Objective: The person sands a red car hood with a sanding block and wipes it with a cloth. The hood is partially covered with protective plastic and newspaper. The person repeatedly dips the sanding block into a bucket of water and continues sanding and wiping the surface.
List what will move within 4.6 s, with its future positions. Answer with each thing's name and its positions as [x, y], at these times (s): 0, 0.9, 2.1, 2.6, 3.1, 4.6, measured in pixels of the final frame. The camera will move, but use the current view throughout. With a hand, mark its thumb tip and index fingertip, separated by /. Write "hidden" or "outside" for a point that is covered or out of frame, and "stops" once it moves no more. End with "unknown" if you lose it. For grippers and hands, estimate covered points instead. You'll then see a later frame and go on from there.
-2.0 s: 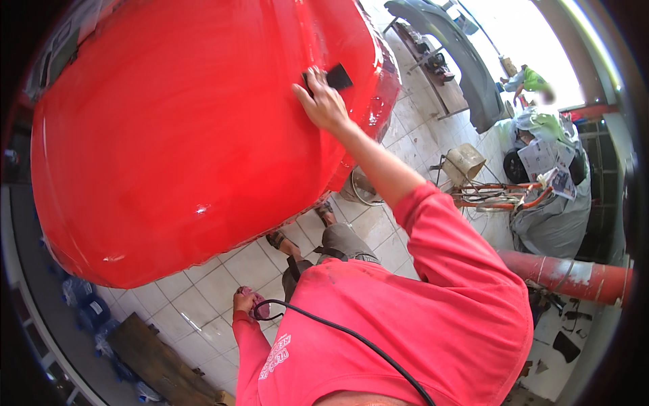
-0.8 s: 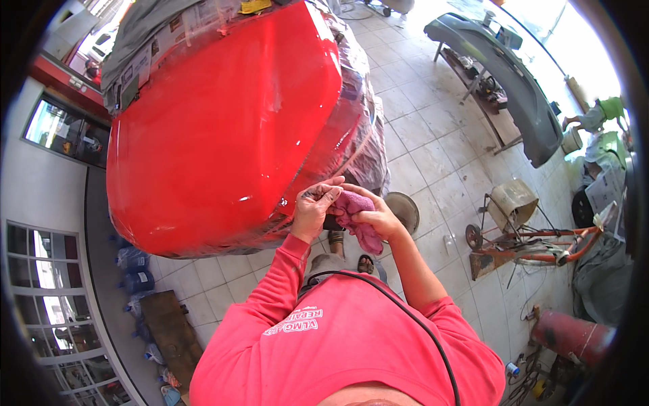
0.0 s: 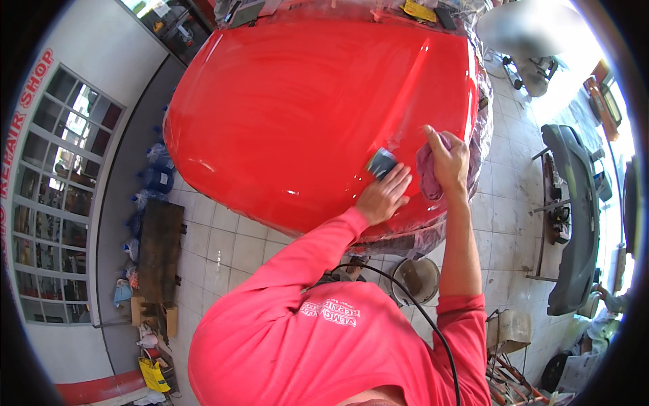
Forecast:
black and yellow sanding block: [382, 164] [433, 98] hidden hidden [411, 121] [387, 156]
pink-purple cloth: [431, 167] [456, 319] [393, 284] [395, 291] [452, 278] [437, 65]
left hand: [407, 200]/[407, 177] [455, 139]/[445, 108] unknown
right hand: [429, 129]/[431, 147] [477, 313]/[464, 308] [390, 286]/[398, 282] [397, 290]/[397, 291] [450, 272]/[450, 271] [444, 83]/[435, 69]

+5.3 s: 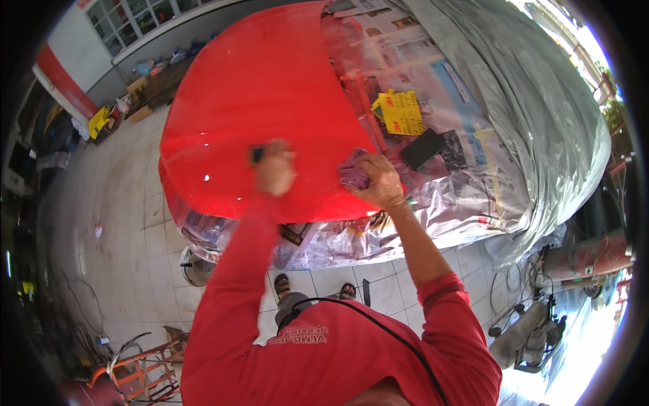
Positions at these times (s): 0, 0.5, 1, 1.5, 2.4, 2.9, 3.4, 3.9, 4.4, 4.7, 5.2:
black and yellow sanding block: [261, 154] [254, 151] [255, 153] [256, 151] [197, 159] [258, 148] [237, 152] [230, 173] [241, 198] [193, 209] [244, 231]
pink-purple cloth: [354, 170] [364, 173] [364, 166] [368, 168] [366, 170] [368, 168] [369, 167] [367, 165] [369, 168] [346, 152] [323, 132]
left hand: [288, 153]/[284, 144] [293, 154]/[273, 137] [277, 144]/[279, 131] [301, 148]/[274, 138] [245, 142]/[216, 141] [309, 144]/[275, 133] [282, 143]/[252, 135] [277, 168]/[245, 155] [292, 200]/[257, 180] [225, 187]/[201, 185] [268, 195]/[233, 206]
right hand: [352, 186]/[361, 166] [359, 178]/[368, 164] [361, 174]/[370, 160] [363, 174]/[373, 162] [363, 176]/[372, 156] [366, 171]/[373, 150] [367, 170]/[373, 151] [365, 167]/[370, 148] [366, 170]/[371, 154] [348, 161]/[343, 140] [328, 145]/[317, 123]

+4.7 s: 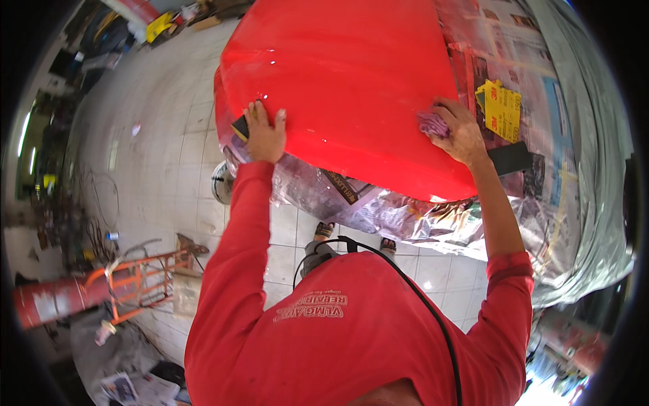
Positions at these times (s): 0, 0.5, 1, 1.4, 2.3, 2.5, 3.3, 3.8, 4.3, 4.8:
black and yellow sanding block: [243, 127] [294, 166] [323, 168] [270, 148] [265, 148] [317, 159] [376, 189] [383, 190] [339, 178] [310, 171]
pink-purple cloth: [433, 124] [414, 93] [416, 91] [411, 91] [417, 88] [425, 93] [405, 87] [410, 86] stops
left hand: [287, 114]/[260, 103] [334, 137]/[290, 136] [369, 136]/[322, 136] [311, 116]/[272, 118] [303, 113]/[265, 122] [371, 154]/[329, 132] [429, 173]/[386, 157] [431, 167]/[383, 161] [378, 135]/[331, 144] [347, 128]/[304, 144]
right hand: [431, 134]/[435, 110] [415, 108]/[411, 80] [415, 101]/[415, 79] [411, 103]/[412, 79] [418, 101]/[418, 76] [423, 102]/[423, 76] [405, 96]/[407, 72] stops

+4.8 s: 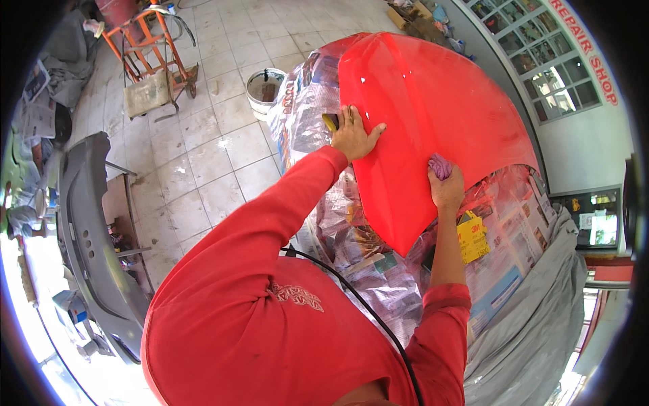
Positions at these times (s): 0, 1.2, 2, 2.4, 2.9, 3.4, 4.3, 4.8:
black and yellow sanding block: [333, 122] [350, 170] [343, 139] [344, 78] [337, 141] [347, 151] [334, 102] [337, 100]
pink-purple cloth: [439, 166] [431, 163] [436, 170] [438, 168] [441, 172] [445, 171] [444, 177] [442, 181]
left hand: [382, 132]/[350, 109] [360, 212]/[374, 173] [381, 165]/[366, 130] [349, 82]/[351, 72] [382, 157]/[358, 125] [392, 173]/[366, 139] [377, 115]/[355, 89] [370, 135]/[363, 100]
right hand: [430, 169]/[447, 164] [424, 169]/[443, 163] [429, 174]/[445, 169] [431, 173]/[447, 166] [432, 174]/[448, 168] [438, 172]/[448, 165] [435, 178]/[453, 170] [435, 183]/[452, 173]

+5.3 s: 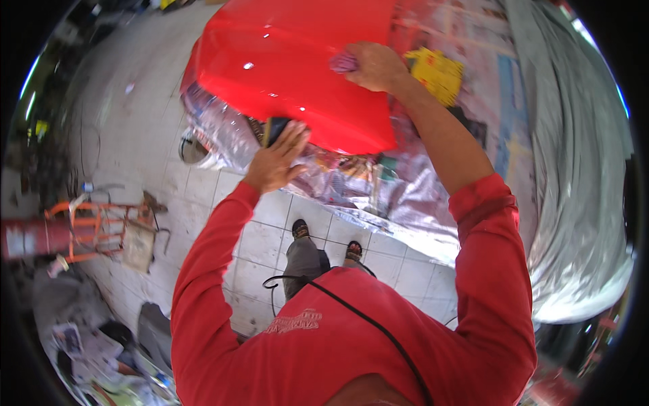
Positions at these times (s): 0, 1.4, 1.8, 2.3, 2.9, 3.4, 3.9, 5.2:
black and yellow sanding block: [277, 131] [357, 98] [364, 129] [350, 124] [335, 80] [334, 67] [347, 69] [339, 82]
pink-purple cloth: [344, 64] [400, 150] [448, 123] [430, 147] [417, 153] [417, 155] [421, 154] [435, 159]
left hand: [306, 168]/[307, 131] [384, 131]/[384, 113] [390, 157]/[390, 138] [379, 145]/[374, 121] [365, 90]/[359, 74] [363, 81]/[356, 59] [378, 91]/[374, 69] [381, 105]/[354, 72]
right hand: [351, 73]/[353, 55] [389, 154]/[396, 138] [441, 115]/[440, 103] [420, 155]/[426, 135] [410, 162]/[418, 142] [408, 165]/[418, 142] [413, 164]/[420, 141] [423, 165]/[430, 144]

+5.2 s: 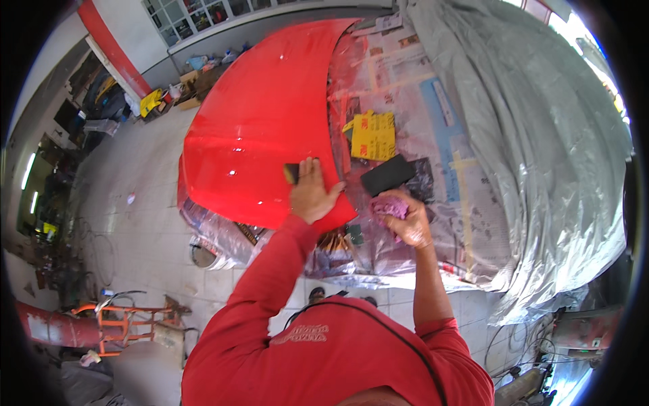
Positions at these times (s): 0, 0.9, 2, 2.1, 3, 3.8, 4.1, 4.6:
black and yellow sanding block: [294, 174] [265, 157] [286, 171] [288, 173] [287, 196] [255, 198] [206, 191] [221, 182]
pink-purple cloth: [389, 208] [330, 209] [331, 209] [331, 209] [347, 196] [347, 198] [351, 196] [353, 190]
left hand: [334, 179]/[304, 159] [301, 153]/[278, 142] [310, 170]/[294, 158] [309, 176]/[297, 162] [302, 203]/[299, 185] [275, 198]/[268, 183] [228, 188]/[223, 179] [237, 177]/[236, 169]
right hand: [381, 218]/[381, 198] [326, 223]/[322, 202] [326, 216]/[325, 199] [327, 216]/[326, 200] [340, 196]/[344, 186] [338, 197]/[342, 186] [337, 198]/[341, 188] [336, 191]/[343, 178]

